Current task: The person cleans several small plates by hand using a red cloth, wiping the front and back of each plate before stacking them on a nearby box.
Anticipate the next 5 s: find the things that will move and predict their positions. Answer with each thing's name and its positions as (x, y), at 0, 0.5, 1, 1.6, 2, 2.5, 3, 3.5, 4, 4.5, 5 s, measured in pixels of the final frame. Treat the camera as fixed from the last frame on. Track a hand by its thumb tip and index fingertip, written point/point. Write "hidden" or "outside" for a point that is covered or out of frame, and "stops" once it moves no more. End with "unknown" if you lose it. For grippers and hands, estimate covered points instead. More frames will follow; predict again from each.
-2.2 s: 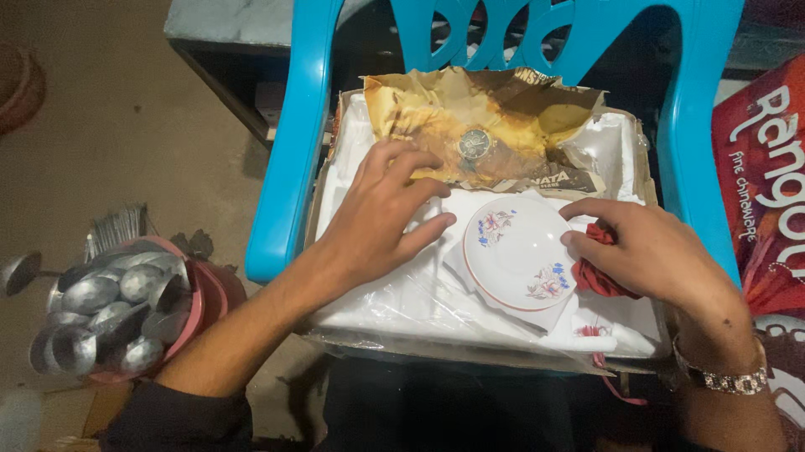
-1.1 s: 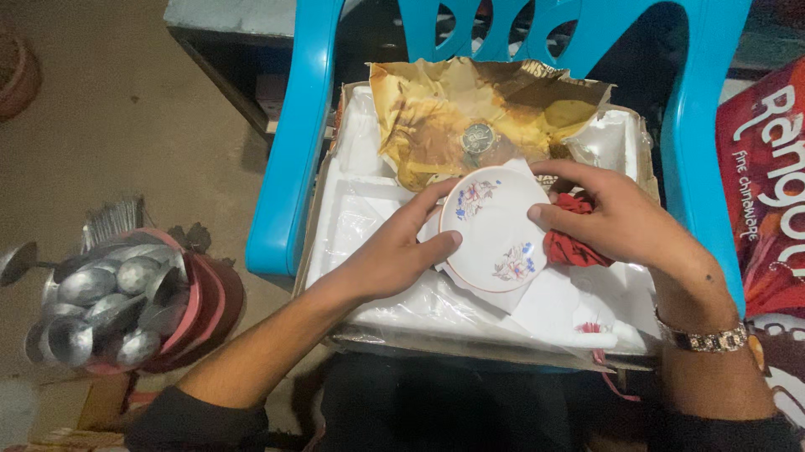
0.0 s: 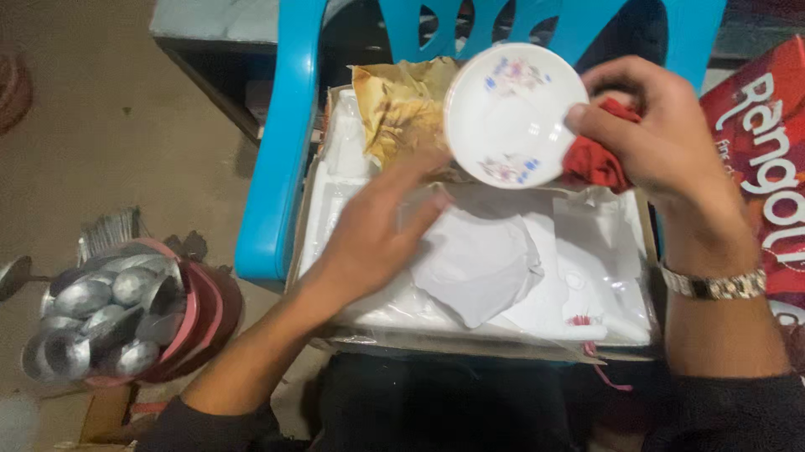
small white floral plate: (516, 117) (391, 149) (398, 131) (377, 136) (395, 144) (412, 118) (412, 107) (403, 54) (517, 71) (479, 110) (420, 121)
red cloth: (601, 148) (529, 113) (391, 152) (400, 117) (417, 177) (513, 89) (484, 89) (495, 274) stops
yellow-brown printed wrapping paper: (421, 119) (421, 119) (421, 119) (421, 119) (421, 119) (421, 119) (421, 119) (421, 119) (474, 135) (468, 115) (383, 126)
left hand: (446, 207)/(441, 156) (298, 129)/(386, 98) (322, 106)/(400, 88) (307, 112)/(380, 84) (325, 108)/(400, 93) (366, 123)/(394, 95) (347, 106)/(389, 83) (338, 31)/(369, 13) (400, 123)/(375, 59) (374, 129)/(331, 55) (332, 111)/(364, 92)
right hand: (570, 119)/(580, 95) (508, 61)/(498, 62) (407, 190)/(374, 127) (405, 172)/(383, 99) (410, 213)/(390, 145) (473, 98)/(499, 37) (479, 95)/(475, 44) (477, 254)/(466, 192) (535, 107)/(540, 91) (507, 143)/(513, 131) (441, 173)/(437, 152)

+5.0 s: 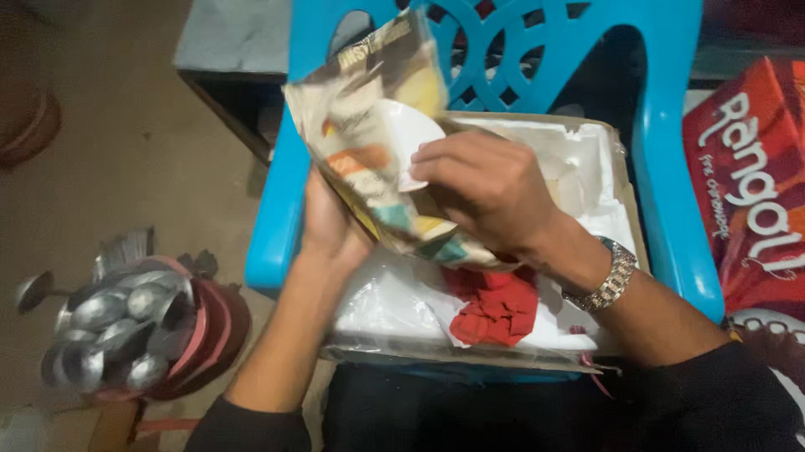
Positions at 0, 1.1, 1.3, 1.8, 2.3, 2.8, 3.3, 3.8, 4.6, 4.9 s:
small white floral plate: (410, 144) (385, 175) (400, 185) (390, 155) (428, 153) (432, 163) (441, 155) (438, 165) stops
yellow-brown printed wrapping paper: (377, 151) (420, 161) (426, 172) (426, 148) (454, 141) (458, 137) (458, 134) (454, 140) (466, 159) (464, 163)
left hand: (330, 139)/(360, 120) (296, 163)/(356, 131) (322, 167)/(386, 153) (309, 136)/(352, 116) (341, 89)/(418, 101) (391, 157)/(388, 121) (382, 143)/(391, 113) (379, 155)/(387, 129) (409, 184)/(368, 114) (410, 182)/(372, 105)
right hand: (430, 191)/(424, 172) (489, 107)/(512, 26) (464, 109)/(462, 93) (510, 89)/(497, 94) (510, 112)/(508, 124) (520, 130)/(521, 148) (525, 137)/(519, 136) (527, 147)/(524, 140) (504, 152)/(525, 130) (482, 173)/(486, 150)

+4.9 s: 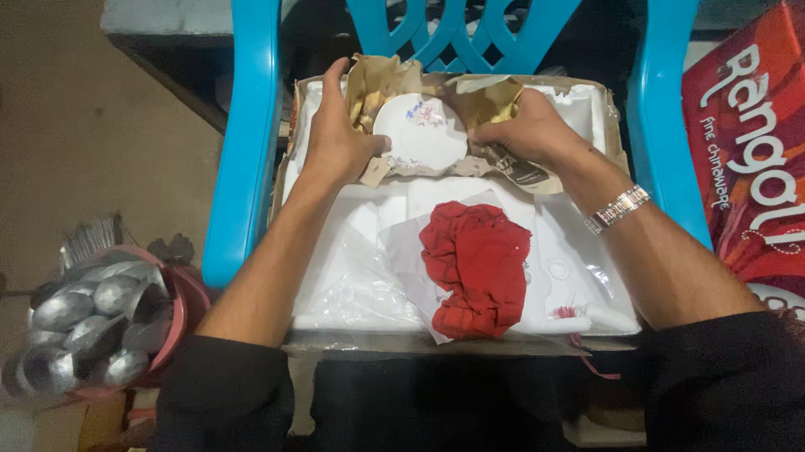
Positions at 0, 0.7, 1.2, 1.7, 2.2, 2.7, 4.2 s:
left hand: (391, 149)/(342, 59) (343, 108)/(301, 29) (371, 166)/(373, 160) (356, 173)/(353, 166) (405, 208)/(420, 153) (430, 213)/(409, 185) (413, 192)/(410, 187)
right hand: (471, 137)/(475, 111) (520, 97)/(550, 57) (484, 160)/(480, 149) (488, 179)/(490, 167) (462, 219)/(465, 202) (448, 212)/(438, 184) (447, 203)/(460, 194)

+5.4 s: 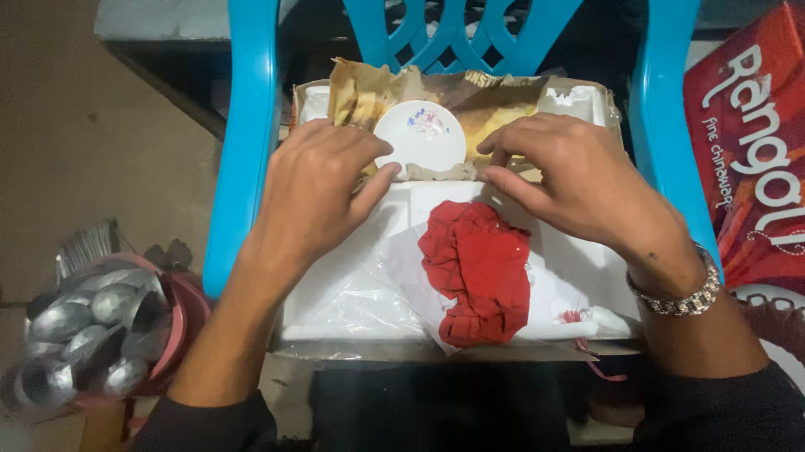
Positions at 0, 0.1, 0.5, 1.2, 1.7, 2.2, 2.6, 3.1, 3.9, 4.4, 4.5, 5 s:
red cloth: (475, 271) (475, 271) (475, 271) (475, 271) (475, 271) (475, 271) (475, 271) (475, 271) (319, 193) (304, 146) (315, 140) (322, 152)
small white floral plate: hidden hidden hidden hidden outside outside outside (518, 138) (323, 212) (323, 229) (299, 221) (281, 221)
left hand: (392, 170)/(382, 154) (390, 170)/(380, 155) (397, 189)/(391, 166) (459, 192)/(461, 173) outside outside outside (417, 77)/(508, 67) (249, 208)/(301, 155) (237, 207)/(288, 150) (213, 208)/(268, 146) (186, 216)/(237, 147)
right hand: (485, 177)/(497, 154) (486, 179)/(494, 158) (473, 190)/(472, 159) (505, 177)/(512, 150) outside outside outside (542, 233)/(553, 208) (357, 261)/(306, 229) (332, 242)/(288, 182) (333, 246)/(293, 182) (338, 248)/(297, 181)

